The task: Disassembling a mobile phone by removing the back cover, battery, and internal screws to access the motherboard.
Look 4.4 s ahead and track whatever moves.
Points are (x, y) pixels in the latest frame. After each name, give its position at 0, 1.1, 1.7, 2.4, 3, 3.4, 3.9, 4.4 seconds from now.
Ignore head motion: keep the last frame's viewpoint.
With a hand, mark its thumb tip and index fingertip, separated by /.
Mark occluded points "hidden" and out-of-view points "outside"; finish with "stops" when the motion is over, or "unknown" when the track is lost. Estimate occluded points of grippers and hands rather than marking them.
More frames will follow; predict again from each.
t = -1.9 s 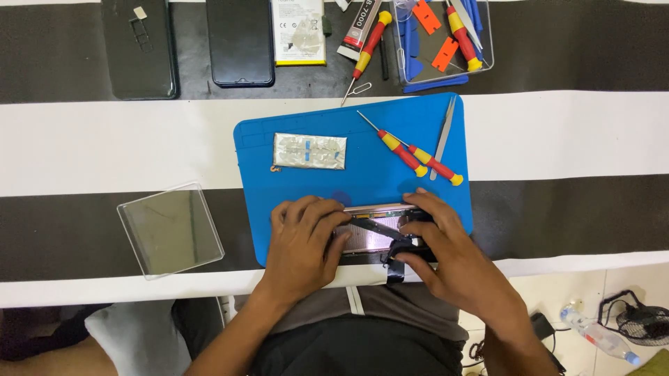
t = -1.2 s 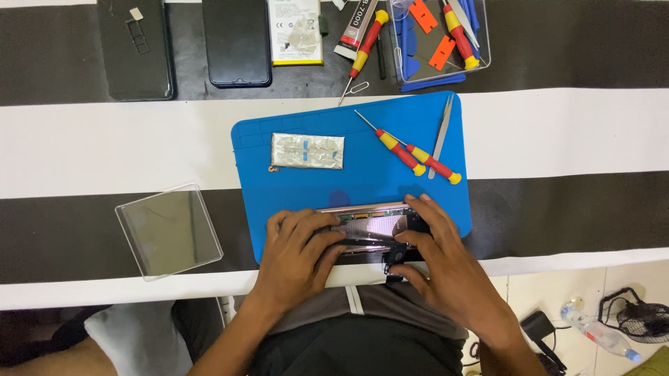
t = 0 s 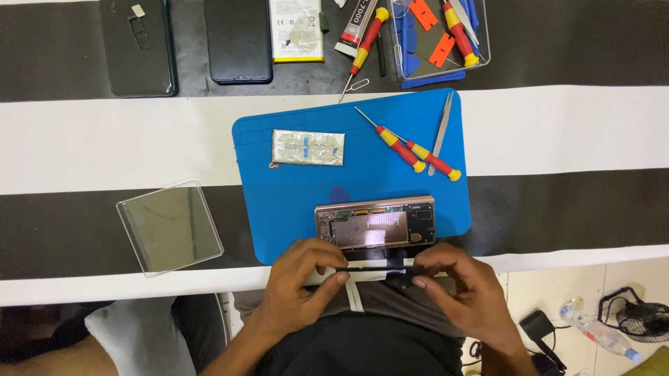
black L-shaped plastic speaker bracket: (392, 272) (392, 245) (391, 221) (408, 201) (403, 206) (402, 207) (442, 193) (432, 190)
left hand: (344, 271)/(340, 269) (297, 243)/(298, 238) (339, 221)/(343, 211) (312, 207)/(322, 199) (321, 214)/(333, 202) (328, 215)/(338, 202) stops
right hand: (418, 283)/(419, 262) (415, 264)/(413, 240) (417, 232)/(409, 214) (441, 202)/(438, 180) (432, 212)/(434, 189) (428, 213)/(430, 193) (470, 195)/(469, 174) (459, 198)/(455, 181)

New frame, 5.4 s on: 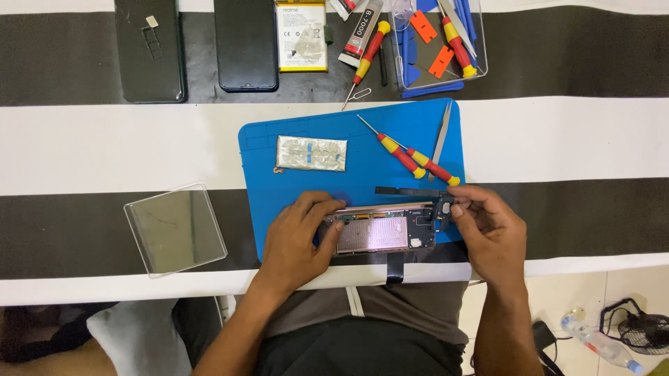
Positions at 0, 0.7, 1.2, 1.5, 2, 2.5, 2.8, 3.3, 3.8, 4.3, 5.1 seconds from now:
black L-shaped plastic speaker bracket: (429, 195) (403, 207) (400, 216) (400, 216) (401, 215) stops
left hand: (339, 222)/(345, 205) (347, 213)/(350, 202) (351, 219)/(352, 214) (350, 219)/(351, 215) (350, 221)/(358, 218) (352, 220)/(356, 209) (352, 221)/(356, 211) (352, 220)/(356, 211) (352, 220)/(356, 212) (351, 219)/(356, 213) (350, 222)/(360, 218)
right hand: (455, 207)/(453, 188) (427, 221)/(422, 202) (422, 227)/(411, 211) (427, 229)/(419, 212) (415, 237)/(413, 210) (421, 235)/(418, 211) (425, 231)/(419, 211) (422, 234)/(419, 210) (427, 229)/(423, 209) stops

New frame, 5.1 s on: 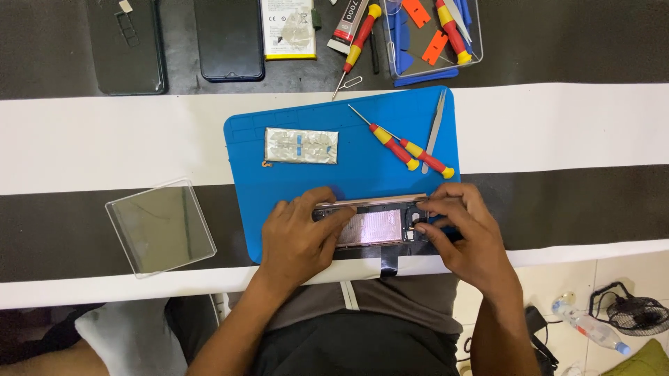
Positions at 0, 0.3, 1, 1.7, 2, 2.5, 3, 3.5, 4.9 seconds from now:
black L-shaped plastic speaker bracket: (399, 210) (399, 210) (398, 210) (399, 210) (399, 210) (398, 211) (397, 213) (398, 212) (365, 194)
left hand: (342, 217)/(352, 213) (343, 214)/(351, 212) (344, 214)/(344, 210) (343, 215)/(343, 210) (342, 213)/(344, 210) (342, 214)/(344, 212) (344, 217)/(347, 211) (345, 218)/(343, 218) (363, 196)/(353, 170)
right hand: (421, 224)/(418, 203) (421, 224)/(418, 202) (418, 224)/(419, 204) (417, 224)/(417, 204) (416, 224)/(417, 204) (414, 224)/(415, 205) (416, 228)/(417, 208) (419, 225)/(412, 202) (381, 193)/(381, 172)

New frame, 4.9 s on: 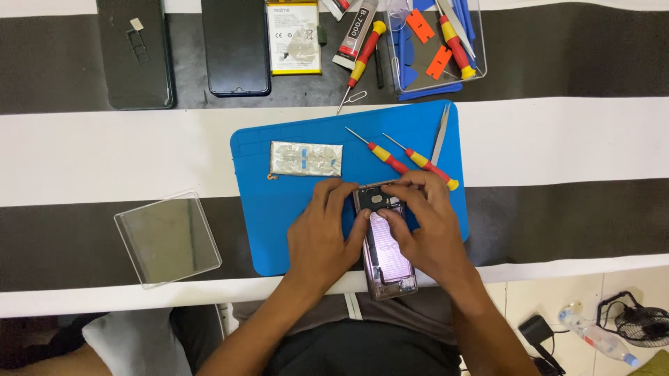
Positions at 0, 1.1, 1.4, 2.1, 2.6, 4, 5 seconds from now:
black L-shaped plastic speaker bracket: (368, 208) (421, 216) (466, 211) (459, 179) (451, 179) (404, 204) (397, 220)
opened pink phone body: (386, 241) (385, 241) (380, 244) (368, 229) (365, 230) (363, 231) (362, 225)
left hand: (366, 210)/(356, 184) (346, 222)/(383, 196) (344, 254)/(397, 216) (357, 258)/(339, 204) (364, 262)/(330, 213) (366, 267)/(332, 214) (356, 231)/(353, 228)
right hand: (384, 207)/(384, 187) (445, 212)/(435, 202) (478, 220)/(479, 211) (468, 203)/(482, 173) (456, 204)/(470, 174) (429, 222)/(422, 190) (420, 235)/(412, 201)

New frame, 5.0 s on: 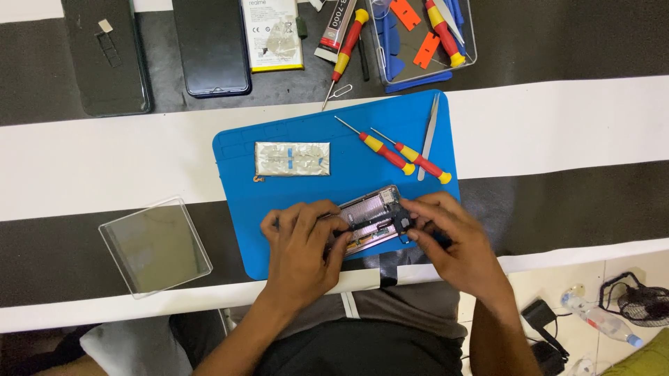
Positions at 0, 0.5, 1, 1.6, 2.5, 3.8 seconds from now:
black L-shaped plastic speaker bracket: (388, 217) (388, 228) (383, 210) (382, 207) (381, 202) (383, 231)
left hand: (347, 231)/(343, 228) (347, 239)/(340, 240) (343, 229)/(340, 222) (339, 224)/(336, 217) (339, 219)/(337, 211) (341, 239)/(334, 231)
right hand: (413, 231)/(403, 198) (410, 239)/(402, 212) (411, 221)/(405, 204) (408, 218)/(403, 203) (402, 217)/(404, 200) (400, 251)/(410, 230)

